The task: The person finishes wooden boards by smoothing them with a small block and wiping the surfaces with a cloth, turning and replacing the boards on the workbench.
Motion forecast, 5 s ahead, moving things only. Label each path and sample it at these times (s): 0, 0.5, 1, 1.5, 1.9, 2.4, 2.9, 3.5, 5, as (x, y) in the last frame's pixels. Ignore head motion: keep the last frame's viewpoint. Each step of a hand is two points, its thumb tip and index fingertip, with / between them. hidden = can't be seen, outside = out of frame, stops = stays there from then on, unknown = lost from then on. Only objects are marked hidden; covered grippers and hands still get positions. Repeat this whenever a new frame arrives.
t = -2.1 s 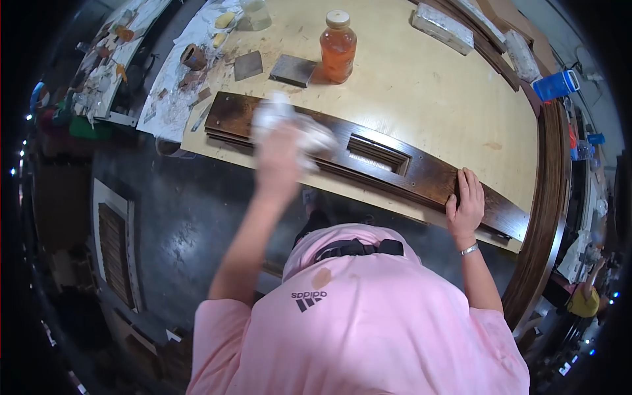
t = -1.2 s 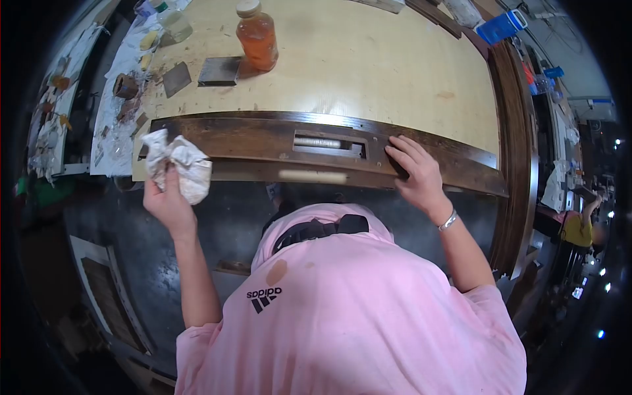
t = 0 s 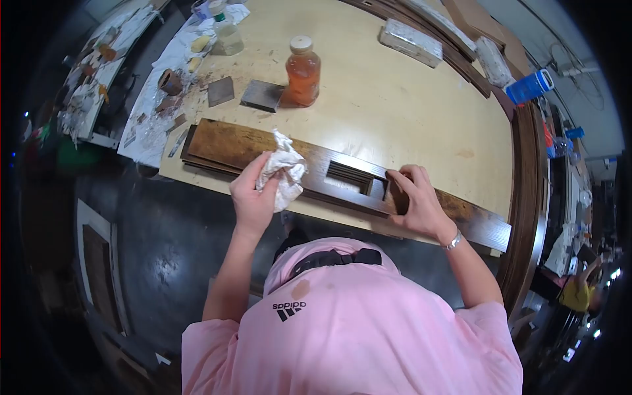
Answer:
white wiping cloth: (283, 170) (283, 162) (245, 139) (190, 151) (220, 150) (224, 179) (221, 181) (219, 187) (184, 142)
small gray sanding block: (177, 122) (177, 122) (177, 122) (189, 115) (224, 82) (179, 128) (187, 109) (192, 117) (253, 107)
left hand: (276, 174)/(270, 156) (272, 169)/(271, 148) (176, 121)/(172, 105) (190, 140)/(188, 123) (217, 171)/(212, 151) (215, 196)/(220, 171) (214, 194)/(220, 168) (215, 194)/(217, 173) (197, 122)/(201, 123)
right hand: (396, 216)/(391, 172) (380, 210)/(377, 162) (243, 164)/(253, 125) (180, 133)/(189, 117) (231, 95)/(234, 79) (188, 128)/(183, 125) (189, 112)/(192, 107) (192, 121)/(200, 115) (254, 113)/(261, 114)

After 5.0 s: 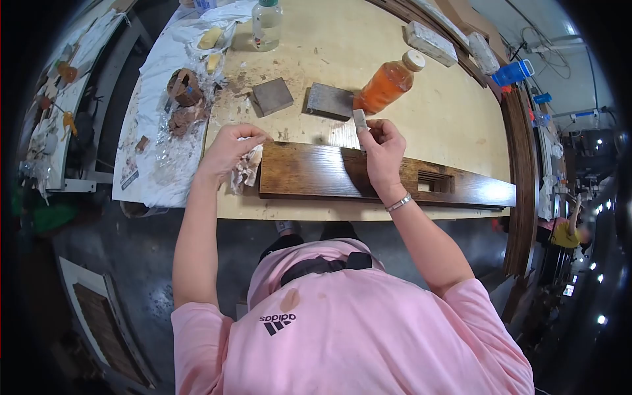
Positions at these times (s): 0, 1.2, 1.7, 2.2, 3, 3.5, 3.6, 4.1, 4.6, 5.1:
white wiping cloth: (247, 168) (234, 190) (239, 189) (299, 238) (308, 245) (407, 188) (371, 171) (395, 180) (380, 171) (376, 169)
small gray sanding block: (360, 121) (364, 121) (361, 122) (361, 120) (308, 140) (426, 158) (446, 163) (497, 176) (516, 183) (520, 203)
square gray-brown sanding pad: (272, 97) (253, 140) (254, 141) (250, 94) stops
left hand: (265, 139)/(268, 140) (244, 152)/(248, 129) (249, 156)/(251, 131) (306, 227)/(306, 184) (315, 236)/(311, 199) (409, 178)/(415, 154) (409, 182)/(417, 163) (403, 170)/(407, 159) (384, 157)/(381, 151) (382, 155)/(374, 150)
right hand: (359, 128)/(363, 128) (361, 129)/(364, 129) (360, 129)/(363, 130) (357, 130)/(363, 129) (310, 153)/(318, 144) (421, 163)/(424, 159) (442, 167)/(445, 164) (492, 179)/(493, 179) (511, 185)/(511, 184) (516, 205)/(516, 202)

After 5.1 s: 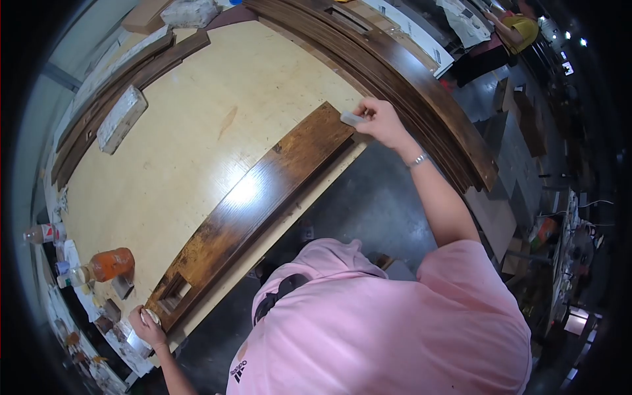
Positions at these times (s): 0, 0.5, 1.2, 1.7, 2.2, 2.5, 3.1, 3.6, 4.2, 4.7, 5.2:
white wiping cloth: (151, 317) (150, 317) (151, 317) (149, 331) (135, 335) (136, 337) (136, 342) (166, 316) (152, 348) (148, 347) (147, 337)
small gray sanding block: (353, 119) (373, 126) (297, 195) (218, 277) (145, 357) (157, 343) (211, 282) (181, 228) (187, 228) (130, 317) (122, 334)
left hand: (142, 311)/(141, 308) (141, 311)/(140, 308) (142, 310)/(141, 307) (141, 322)/(137, 313) (134, 328)/(130, 324) (135, 331)/(131, 326) (132, 335)/(129, 329) (182, 319)/(169, 307) (164, 350)/(153, 340) (145, 334)/(127, 324) (125, 336)/(118, 335)
right hand: (356, 124)/(356, 115) (369, 133)/(376, 128) (297, 199)/(300, 191) (219, 283)/(218, 281) (151, 360)/(147, 360) (150, 367)/(146, 365) (205, 290)/(210, 286) (180, 238)/(183, 229) (184, 236)/(187, 228) (132, 325)/(126, 315) (164, 345)/(146, 343)

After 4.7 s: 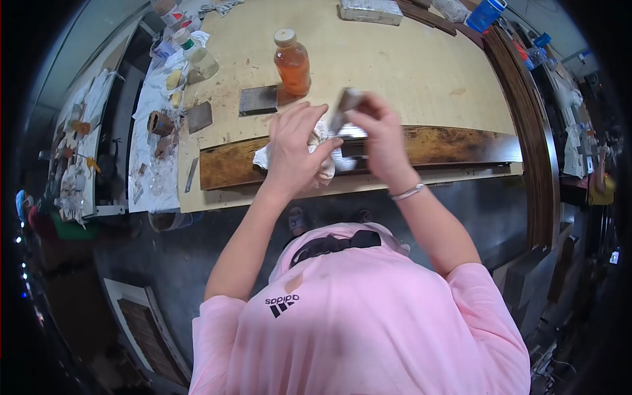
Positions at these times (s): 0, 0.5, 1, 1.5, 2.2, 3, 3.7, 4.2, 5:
white wiping cloth: (304, 156) (277, 155) (440, 152) (413, 138) (476, 139) (444, 133) (518, 157) (476, 133) (525, 160)
long dark wooden board with rectangular slot: (359, 149) (359, 149) (370, 146) (382, 149) (369, 151) (369, 150) (351, 152) (340, 155) (331, 156)
small gray sanding block: (345, 109) (185, 144) stops
left hand: (330, 139)/(326, 110) (188, 149)/(179, 140) (252, 129)/(244, 139) (267, 125)/(259, 135) (251, 132)/(245, 141) (253, 131)/(245, 141) (246, 131)/(242, 139) (243, 133)/(240, 142) (239, 132)/(235, 142)
right hand: (348, 114)/(349, 102) (282, 181)/(268, 158) (447, 168)/(446, 150) (414, 146)/(410, 136) (473, 145)/(475, 136) (439, 147)/(441, 131) (518, 164)/(517, 158) (476, 141)/(470, 135) (528, 150)/(527, 149)

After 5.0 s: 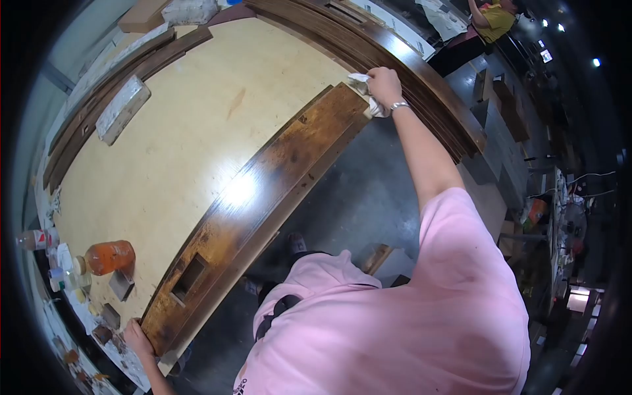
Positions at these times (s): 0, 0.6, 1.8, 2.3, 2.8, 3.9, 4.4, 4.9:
white wiping cloth: (369, 93) (321, 95) (362, 95) (204, 313) (142, 336) (126, 360) (161, 345) (134, 339)
long dark wooden board with rectangular slot: (190, 277) (188, 280) (189, 275) (196, 266) (171, 309) (185, 276) stops
left hand: (132, 320)/(138, 323) (131, 319)/(138, 323) (131, 319)/(137, 322) (133, 320)/(136, 322) (158, 343)/(137, 332) (132, 358)/(126, 354) (181, 351)/(165, 348) (146, 339)/(129, 334)
right hand: (364, 80)/(362, 78) (326, 96)/(327, 95) (365, 98)/(364, 99) (218, 311)/(212, 307) (195, 317)/(142, 290) (207, 281)/(166, 263) (205, 284)/(166, 270) (206, 287)/(167, 266)

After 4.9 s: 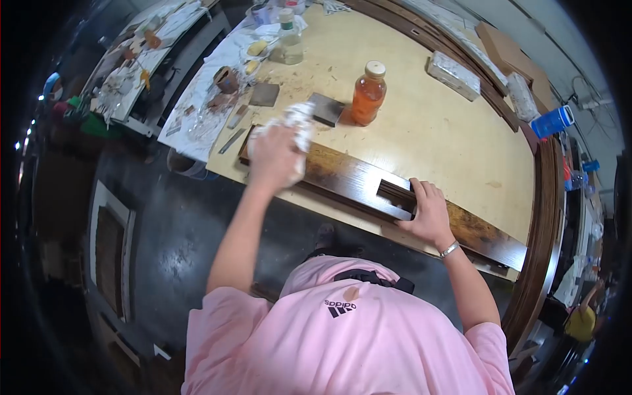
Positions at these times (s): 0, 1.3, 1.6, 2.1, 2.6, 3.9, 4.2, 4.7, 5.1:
white wiping cloth: (289, 136) (485, 223) (481, 226) (531, 262) (471, 228) (372, 195) (388, 202) (268, 188) (399, 260)
long dark wooden board with rectangular slot: (398, 196) (406, 198) (406, 198) (406, 198) (406, 198) (409, 191) (409, 194) (410, 191) (395, 222)
left hand: (296, 153)/(295, 128) (348, 158)/(348, 149) (347, 156)/(345, 148) (328, 150)/(328, 142) (468, 223)/(471, 210) (360, 213)/(376, 194) (373, 217)/(391, 201) (265, 193)/(262, 181) (399, 242)/(399, 234)
right hand: (403, 221)/(414, 181) (477, 229)/(482, 217) (467, 230)/(475, 216) (534, 266)/(534, 264) (506, 251)/(528, 223) (487, 255)/(499, 223) (487, 256)/(499, 223) (469, 253)/(484, 218) (479, 275)/(487, 254)

